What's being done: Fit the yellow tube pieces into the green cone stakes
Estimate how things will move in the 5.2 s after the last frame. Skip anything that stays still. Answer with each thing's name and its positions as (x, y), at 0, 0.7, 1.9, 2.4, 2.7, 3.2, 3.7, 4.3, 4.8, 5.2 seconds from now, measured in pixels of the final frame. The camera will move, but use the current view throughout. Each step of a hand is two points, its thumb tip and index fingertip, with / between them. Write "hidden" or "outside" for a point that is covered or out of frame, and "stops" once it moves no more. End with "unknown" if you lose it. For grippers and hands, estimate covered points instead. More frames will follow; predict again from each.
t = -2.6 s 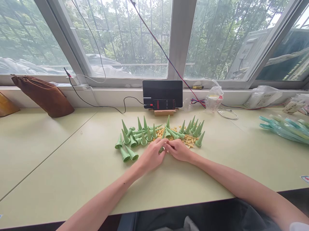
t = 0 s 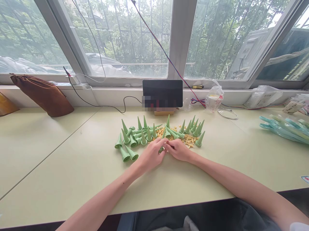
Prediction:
left hand: (163, 150)/(171, 144) (164, 150)/(171, 144) (165, 147)/(170, 139) (164, 145)/(167, 138) (166, 146)/(169, 140) (164, 146)/(168, 138) (164, 145)/(168, 137) (165, 145)/(168, 137) (165, 146)/(169, 139) (167, 145)/(168, 140)
right hand: (165, 145)/(170, 152) (164, 144)/(170, 152) (166, 141)/(171, 152) (165, 142)/(165, 147) (167, 139)/(172, 150) (166, 141)/(168, 148) (166, 141)/(166, 145) (167, 140)/(166, 146) (167, 140)/(171, 149) (167, 140)/(171, 148)

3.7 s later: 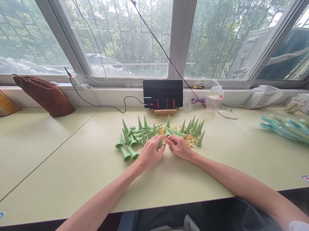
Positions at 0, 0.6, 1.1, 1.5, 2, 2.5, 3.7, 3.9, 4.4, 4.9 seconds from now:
green cone stake: (160, 144) (160, 143) (160, 144) (161, 143) (162, 139) (163, 142) (161, 142) (158, 139) (159, 140) (160, 137)
left hand: (165, 145)/(168, 137) (165, 145)/(168, 137) (165, 146)/(169, 139) (167, 144)/(169, 139) (168, 144)/(165, 129) (169, 142)/(169, 140) (168, 144)/(167, 144) stops
right hand: (166, 141)/(166, 145) (167, 139)/(167, 145) (167, 140)/(171, 148) (167, 140)/(171, 148) (169, 140)/(175, 148) (168, 140)/(170, 150) (168, 141)/(168, 149) (168, 141)/(166, 142) stops

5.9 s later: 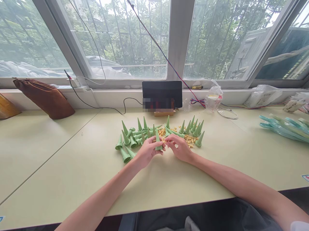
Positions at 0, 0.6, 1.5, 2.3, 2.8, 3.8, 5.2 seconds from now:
green cone stake: (158, 140) (159, 137) (163, 145) (174, 126) (176, 126) (177, 128) (178, 128)
left hand: (165, 142)/(165, 142) (167, 142)/(166, 141) (166, 147)/(170, 145) (164, 145)/(166, 143) (165, 146)/(167, 147) stops
right hand: (167, 142)/(165, 143) (169, 142)/(167, 143) (168, 142)/(167, 139) (177, 130)/(173, 129) (179, 130)/(175, 128) (180, 128)/(177, 127) (182, 127)/(182, 126)

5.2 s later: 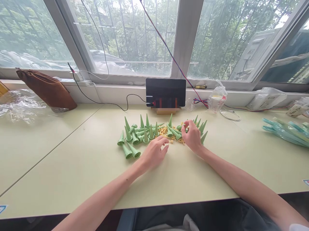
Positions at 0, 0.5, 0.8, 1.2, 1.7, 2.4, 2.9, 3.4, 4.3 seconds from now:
right hand: (184, 126)/(184, 125) (187, 123)/(183, 125) (187, 123)/(184, 125) (186, 122)/(184, 121) (185, 123)/(183, 121) (184, 129)/(184, 126) (184, 129)/(184, 129) (183, 130)/(185, 133) (172, 137)/(176, 137)

